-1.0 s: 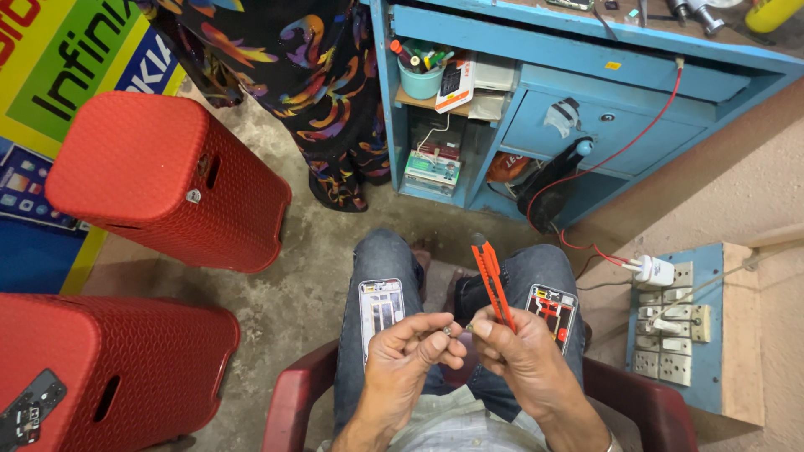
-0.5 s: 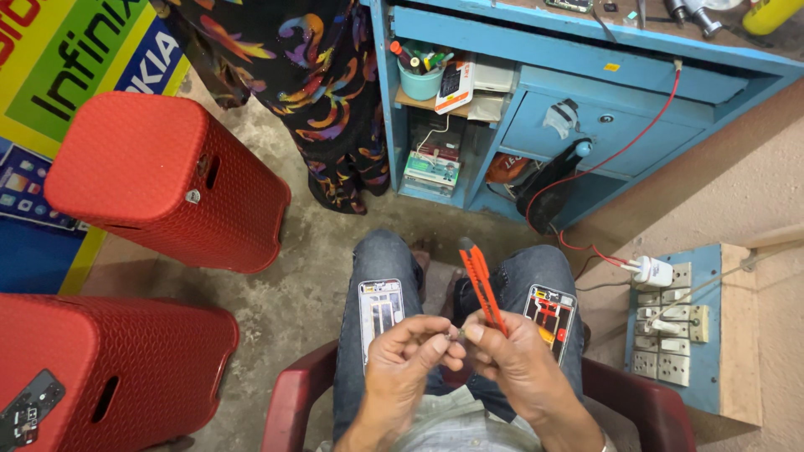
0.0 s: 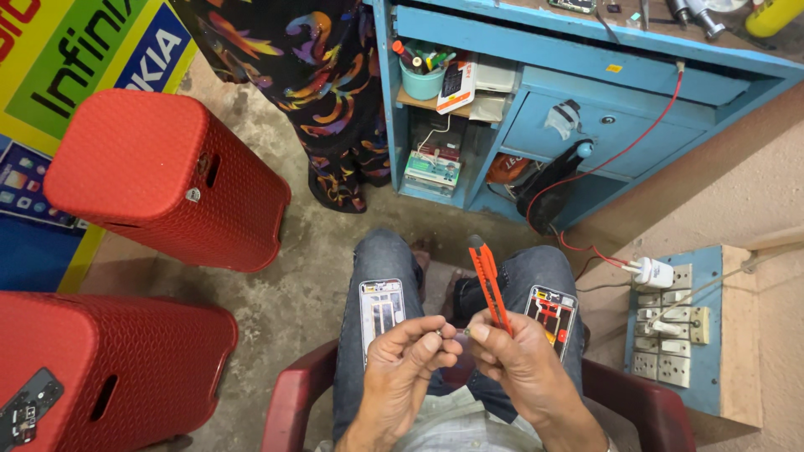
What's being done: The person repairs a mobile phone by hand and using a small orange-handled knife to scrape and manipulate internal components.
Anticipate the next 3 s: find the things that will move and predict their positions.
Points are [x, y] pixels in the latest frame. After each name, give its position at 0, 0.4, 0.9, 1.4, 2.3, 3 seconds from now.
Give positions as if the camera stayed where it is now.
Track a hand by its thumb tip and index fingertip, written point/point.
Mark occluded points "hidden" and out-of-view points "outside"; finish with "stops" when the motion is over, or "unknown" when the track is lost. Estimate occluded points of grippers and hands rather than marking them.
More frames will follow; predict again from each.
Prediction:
orange utility knife: [490, 286] [490, 286] [488, 286] [486, 286] [494, 321] [530, 268]
tiny phone component: [461, 330] [461, 330] [459, 328] [458, 329] [459, 339] [440, 329]
left hand: [430, 339]/[441, 320] [430, 340]/[439, 323] [433, 339]/[440, 323] [435, 338]/[441, 326] [452, 347]/[453, 336] [430, 339]/[438, 331]
right hand: [477, 325]/[474, 335] [477, 326]/[474, 333] [476, 326]/[473, 333] [474, 327]/[471, 333] [475, 343]/[466, 339] [535, 304]/[497, 310]

